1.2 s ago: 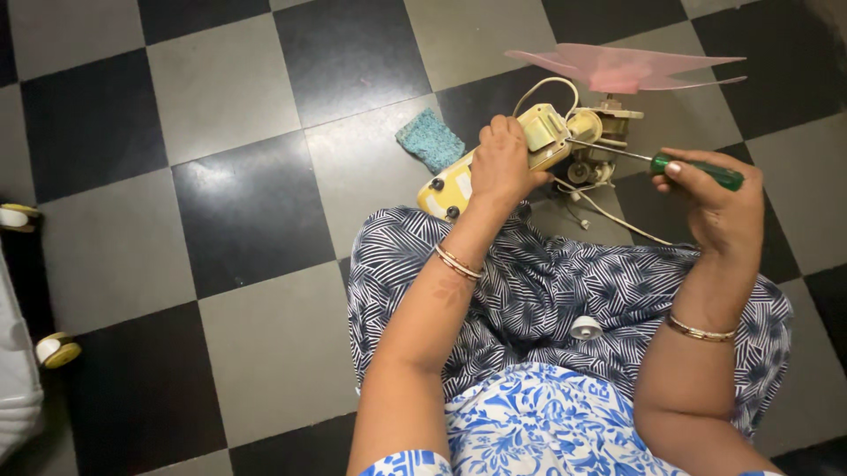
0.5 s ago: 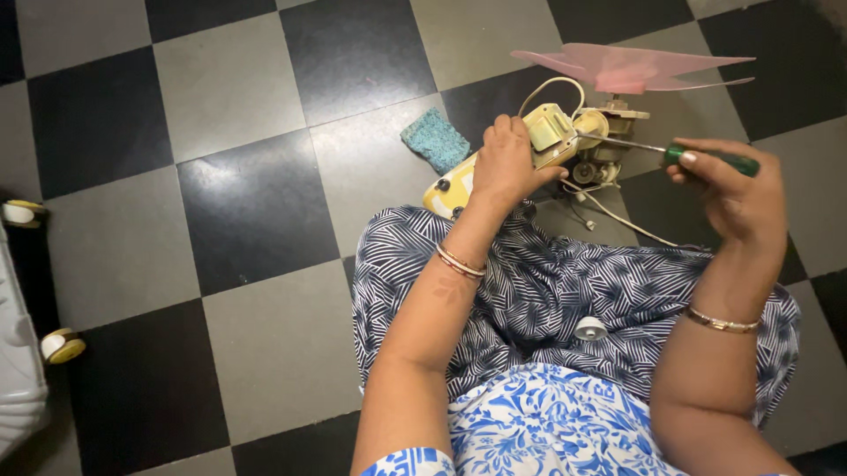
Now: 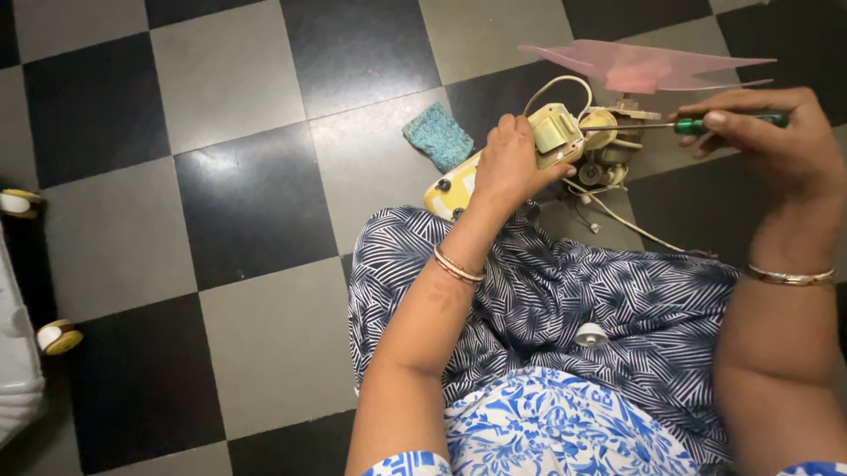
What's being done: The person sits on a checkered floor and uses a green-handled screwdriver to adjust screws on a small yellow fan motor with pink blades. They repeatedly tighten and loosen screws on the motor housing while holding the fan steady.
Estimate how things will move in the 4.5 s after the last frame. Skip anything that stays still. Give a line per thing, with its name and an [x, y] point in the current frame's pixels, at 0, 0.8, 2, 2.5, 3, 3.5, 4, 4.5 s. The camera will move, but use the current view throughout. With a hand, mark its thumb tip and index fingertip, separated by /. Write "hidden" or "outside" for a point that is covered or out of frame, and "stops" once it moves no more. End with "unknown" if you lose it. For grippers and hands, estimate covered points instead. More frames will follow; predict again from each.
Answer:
yellow fan with pink blades: [566, 139] [565, 134] [569, 138] [569, 134] [559, 129] [555, 119] [558, 121] [559, 127]
green-handled screwdriver: [683, 126] [628, 146] [773, 399] [721, 322] [668, 242] [758, 365] [634, 128] [636, 128]
left hand: [571, 171]/[525, 129] [577, 147]/[525, 134] [537, 103]/[531, 117] [573, 179]/[512, 108] [532, 140]/[500, 115] [530, 128]/[499, 117] [532, 128]/[502, 115] [527, 110]/[502, 124]
right hand: [714, 130]/[701, 119] [637, 126]/[630, 141] [751, 151]/[746, 148] [764, 136]/[751, 134] [623, 230]/[618, 216] [641, 301]/[628, 298] [683, 116]/[671, 124] [670, 120]/[674, 124]

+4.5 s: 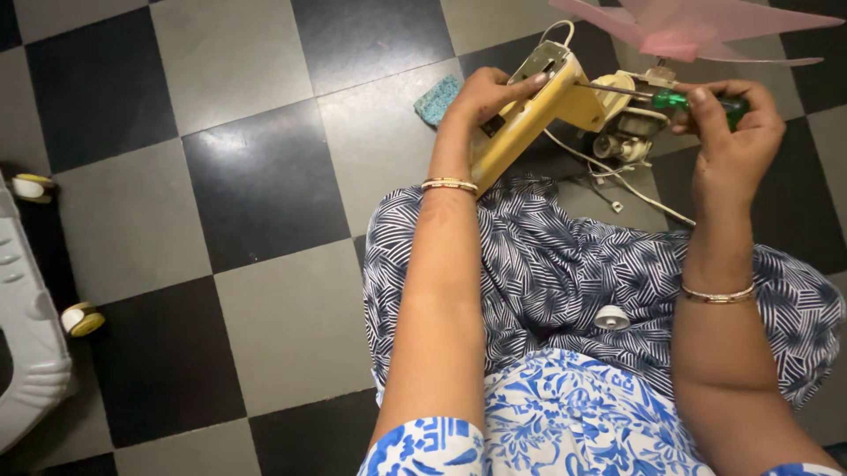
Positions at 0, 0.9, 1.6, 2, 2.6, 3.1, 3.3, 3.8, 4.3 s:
green-handled screwdriver: [660, 99] [621, 173] [609, 188] [624, 173] [705, 142] [708, 109] [699, 113] [692, 117] [684, 125]
left hand: [544, 82]/[518, 99] [560, 88]/[526, 79] [588, 92]/[537, 74] [574, 93]/[536, 93] [531, 77]/[508, 56] [534, 69]/[524, 68] [551, 85]/[528, 75] [549, 109]/[506, 70] [548, 158]/[513, 121]
right hand: [697, 90]/[702, 94] [608, 127]/[610, 91] [574, 121]/[590, 81] [611, 119]/[618, 90] [734, 111]/[738, 114] [742, 116]/[743, 111] [728, 120]/[729, 111] [719, 126]/[723, 116] [706, 133]/[712, 117]

